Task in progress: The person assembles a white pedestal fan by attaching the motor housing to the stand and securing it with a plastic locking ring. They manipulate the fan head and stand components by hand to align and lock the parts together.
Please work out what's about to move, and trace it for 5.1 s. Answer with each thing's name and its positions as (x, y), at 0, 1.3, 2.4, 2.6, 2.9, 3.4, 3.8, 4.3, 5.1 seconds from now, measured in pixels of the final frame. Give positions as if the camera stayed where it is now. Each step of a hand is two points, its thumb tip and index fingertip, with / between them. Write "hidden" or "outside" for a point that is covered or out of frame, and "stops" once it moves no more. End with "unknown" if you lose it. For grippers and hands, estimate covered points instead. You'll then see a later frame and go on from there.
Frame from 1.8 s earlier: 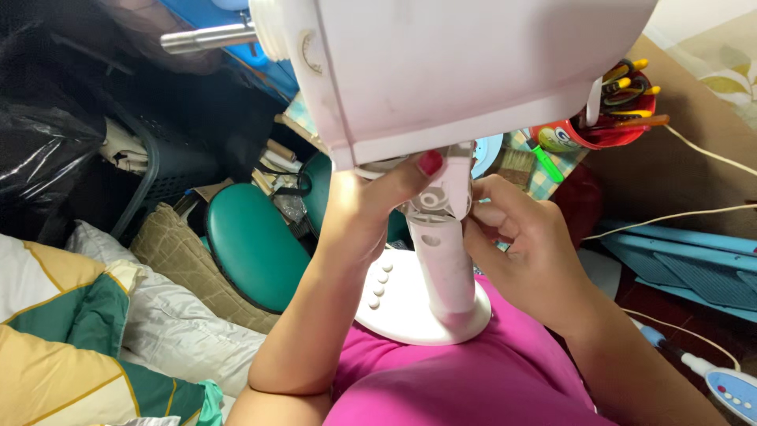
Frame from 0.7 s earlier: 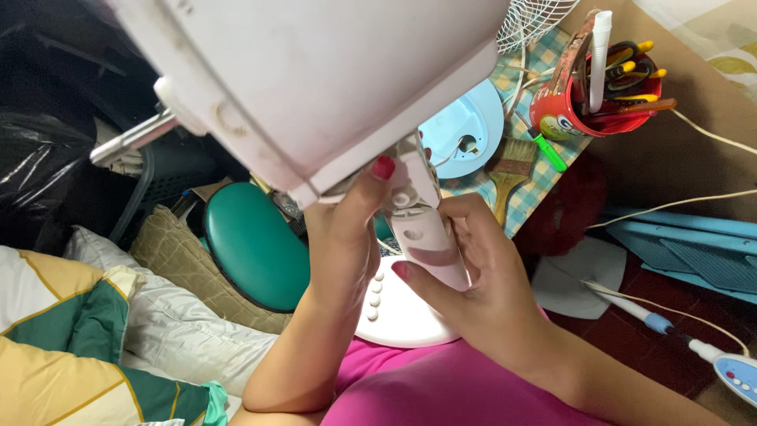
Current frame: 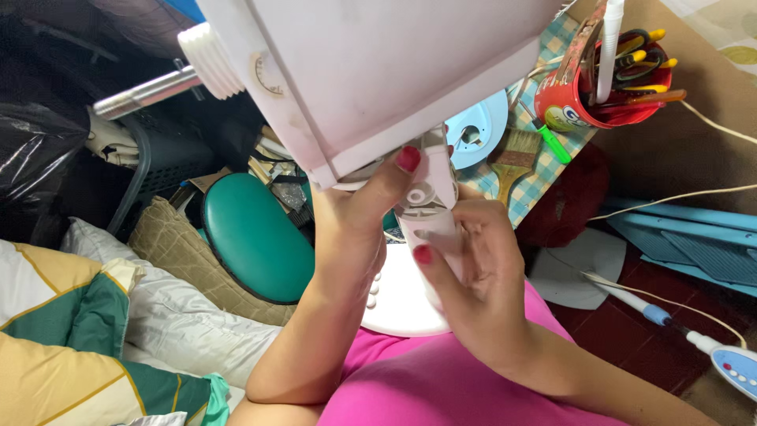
white fan motor housing: (373, 65) (445, 42) (464, 39) (476, 41) (513, 22) outside (600, 29) (631, 46) (604, 105)
white fan stand with button panel: (433, 266) (439, 256) (443, 240) (439, 237) (440, 223) (402, 164) (408, 189) (408, 219) (413, 247)
left hand: (409, 158)/(404, 114) (431, 106)/(435, 81) (436, 74)/(444, 68) (415, 61)/(426, 64) (478, 212)/(424, 149) (454, 162)/(438, 130) (477, 170)/(459, 168) (486, 225)/(464, 194) (481, 256)/(471, 229)
right hand: (430, 240)/(442, 211) (459, 160)/(449, 135) (464, 82)/(425, 60) (467, 81)/(433, 47) (495, 62)/(426, 35) (521, 47)/(474, 28) (546, 98)/(486, 72) (534, 142)/(492, 100) (514, 170)/(480, 125)

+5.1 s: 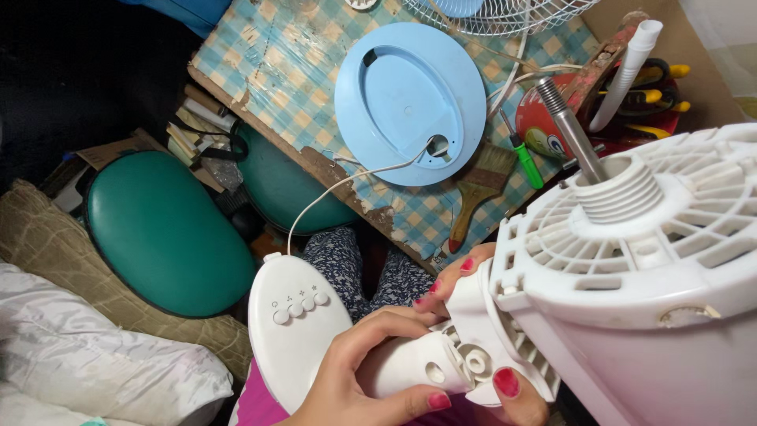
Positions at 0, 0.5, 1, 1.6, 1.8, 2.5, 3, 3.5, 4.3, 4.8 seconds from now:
white fan motor housing: (645, 290) (614, 291) (598, 304) (585, 300) (573, 291) (558, 293) (549, 184) (466, 69) (392, 72) (395, 79)
white fan stand with button panel: (355, 367) (349, 371) (342, 376) (335, 367) (335, 361) (331, 352) (323, 331) (342, 270) (404, 243) (436, 233)
left hand: (439, 399)/(431, 341) (433, 398)/(432, 359) (430, 403)/(422, 361) (420, 389)/(414, 352) (412, 375)/(412, 342) (407, 383)/(397, 345) (397, 353)/(405, 297) (389, 242)/(366, 197) (415, 200)/(391, 176) (443, 188)/(406, 174)
right hand: (499, 353)/(459, 234) (484, 365)/(451, 247) (473, 361)/(443, 245) (483, 365)/(457, 248) (480, 367)/(454, 251) (441, 357)/(425, 250) (443, 284)/(424, 208) (395, 140)/(364, 125) (391, 126)/(359, 130) (404, 136)/(388, 142)

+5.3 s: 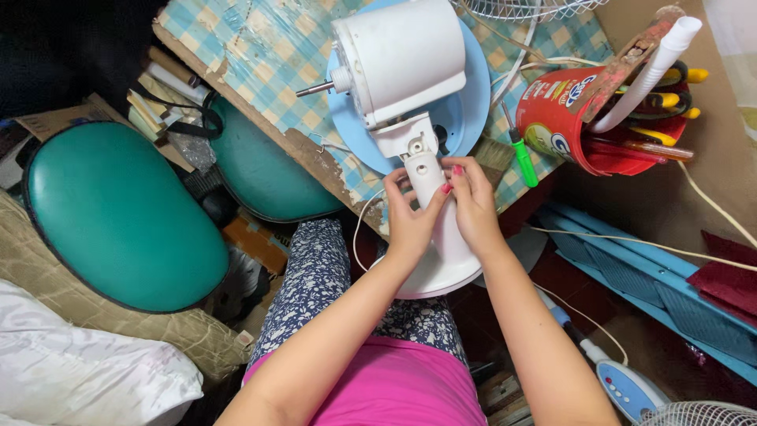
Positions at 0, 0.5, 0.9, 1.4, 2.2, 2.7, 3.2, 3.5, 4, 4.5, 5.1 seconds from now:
white fan motor housing: (400, 62) (400, 62) (403, 68) (396, 65) (394, 68) (393, 66) (394, 67) (392, 68) (388, 65) (373, 67) (340, 70)
white fan stand with button panel: (440, 227) (436, 228) (432, 232) (433, 226) (444, 228) (445, 228) (445, 225) (447, 220) (429, 219) (418, 216) (415, 215)
left hand: (446, 191)/(409, 171) (388, 166)/(400, 173) (397, 111)/(412, 114) (404, 114)/(425, 115) (401, 108)/(411, 102) (399, 106)/(416, 101) (398, 105)/(414, 100) (395, 105)/(416, 101) (379, 108)/(407, 104) (364, 113)/(403, 120) (322, 126)/(365, 127)
right hand: (453, 171)/(445, 163) (423, 194)/(430, 168) (405, 209)/(422, 178) (407, 193)/(429, 181) (418, 198)/(452, 164) (422, 198)/(442, 166) (418, 191)/(441, 175) (416, 191)/(438, 168) (405, 206)/(423, 174) (397, 207)/(419, 177) (382, 207)/(404, 178)

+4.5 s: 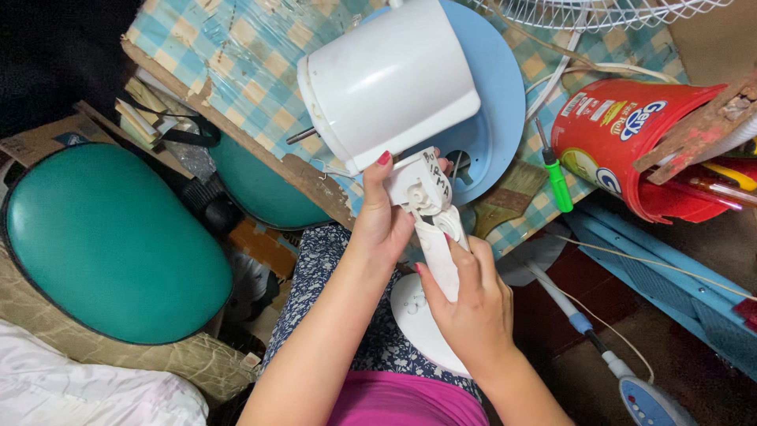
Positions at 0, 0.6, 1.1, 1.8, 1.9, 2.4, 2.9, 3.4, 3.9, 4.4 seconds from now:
white fan motor housing: (390, 83) (351, 86) (349, 87) (355, 88) (355, 89) (353, 91) (340, 84) (396, 83) (398, 82) (418, 103)
white fan stand with button panel: (447, 284) (444, 288) (451, 289) (445, 288) (444, 288) (442, 289) (441, 288) (469, 283) (462, 289) (446, 292)
left hand: (382, 154)/(428, 151) (330, 164)/(382, 162) (334, 170)/(391, 158) (340, 170)/(405, 135) (339, 173)/(404, 134) (338, 174)/(405, 136) (331, 173)/(403, 136) (409, 149)/(434, 136) (415, 208)/(435, 176) (455, 248)/(444, 219)
right hand: (421, 268)/(449, 239) (405, 275)/(431, 242) (408, 278)/(432, 243) (405, 281)/(444, 252) (404, 281)/(452, 253) (401, 282)/(431, 240) (403, 287)/(436, 244) (445, 259)/(481, 215) (439, 258)/(476, 216) (453, 257)/(467, 224)

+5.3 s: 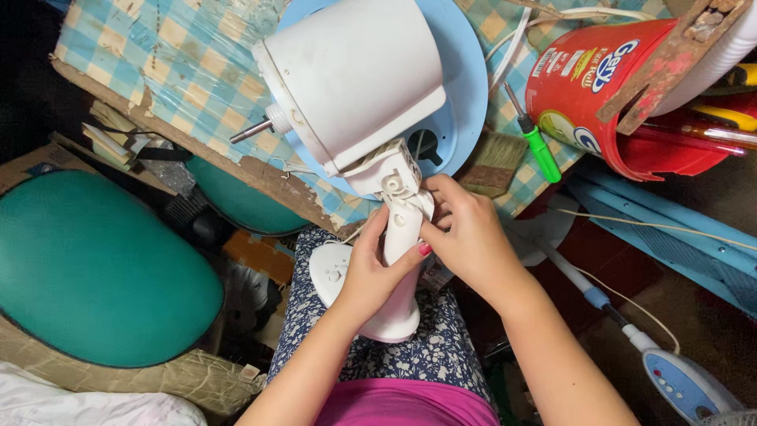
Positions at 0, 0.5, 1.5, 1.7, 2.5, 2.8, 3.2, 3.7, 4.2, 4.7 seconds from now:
white fan motor housing: (352, 80) (352, 80) (352, 80) (352, 80) (352, 80) (355, 99) (359, 85) (408, 73) outside hidden
white fan stand with button panel: (393, 272) (390, 271) (386, 268) (386, 272) (362, 291) (362, 289) (353, 286) (257, 367) outside hidden
left hand: (425, 248)/(406, 203) (419, 255)/(396, 209) (422, 253)/(398, 208) (424, 252)/(399, 212) (411, 246)/(388, 221) (411, 245)/(389, 218) (402, 245)/(383, 213) (337, 346)/(325, 274) outside/(253, 377) unknown
right hand: (417, 220)/(421, 190) (414, 223)/(424, 198) (419, 220)/(433, 189) (422, 229)/(428, 201) (419, 229)/(436, 198) (380, 177)/(299, 75) (373, 163)/(258, 50) (378, 257)/outside unknown

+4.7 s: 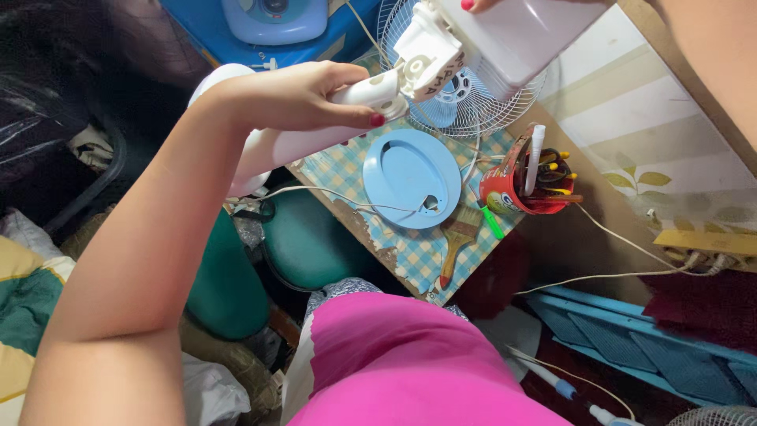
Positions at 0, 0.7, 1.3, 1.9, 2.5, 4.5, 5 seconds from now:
white fan motor housing: (526, 30) (529, 56) (513, 50) (488, 70) (473, 79) (472, 98) (471, 148)
white fan stand with button panel: (290, 133) (290, 121) (293, 117) (291, 135) (294, 163) (356, 262) (337, 211)
left hand: (379, 128)/(370, 114) (398, 101)/(382, 91) (400, 81)/(381, 92) (392, 95)/(381, 83) (370, 101)/(379, 109) (424, 228)/(423, 199) (417, 210)/(387, 158)
right hand: (482, 41)/(508, 19) (503, 19)/(515, 12) (481, 20)/(491, 28) (456, 48)/(480, 38) (438, 79)/(505, 17) (457, 191)/(473, 28) (452, 181)/(493, 91)

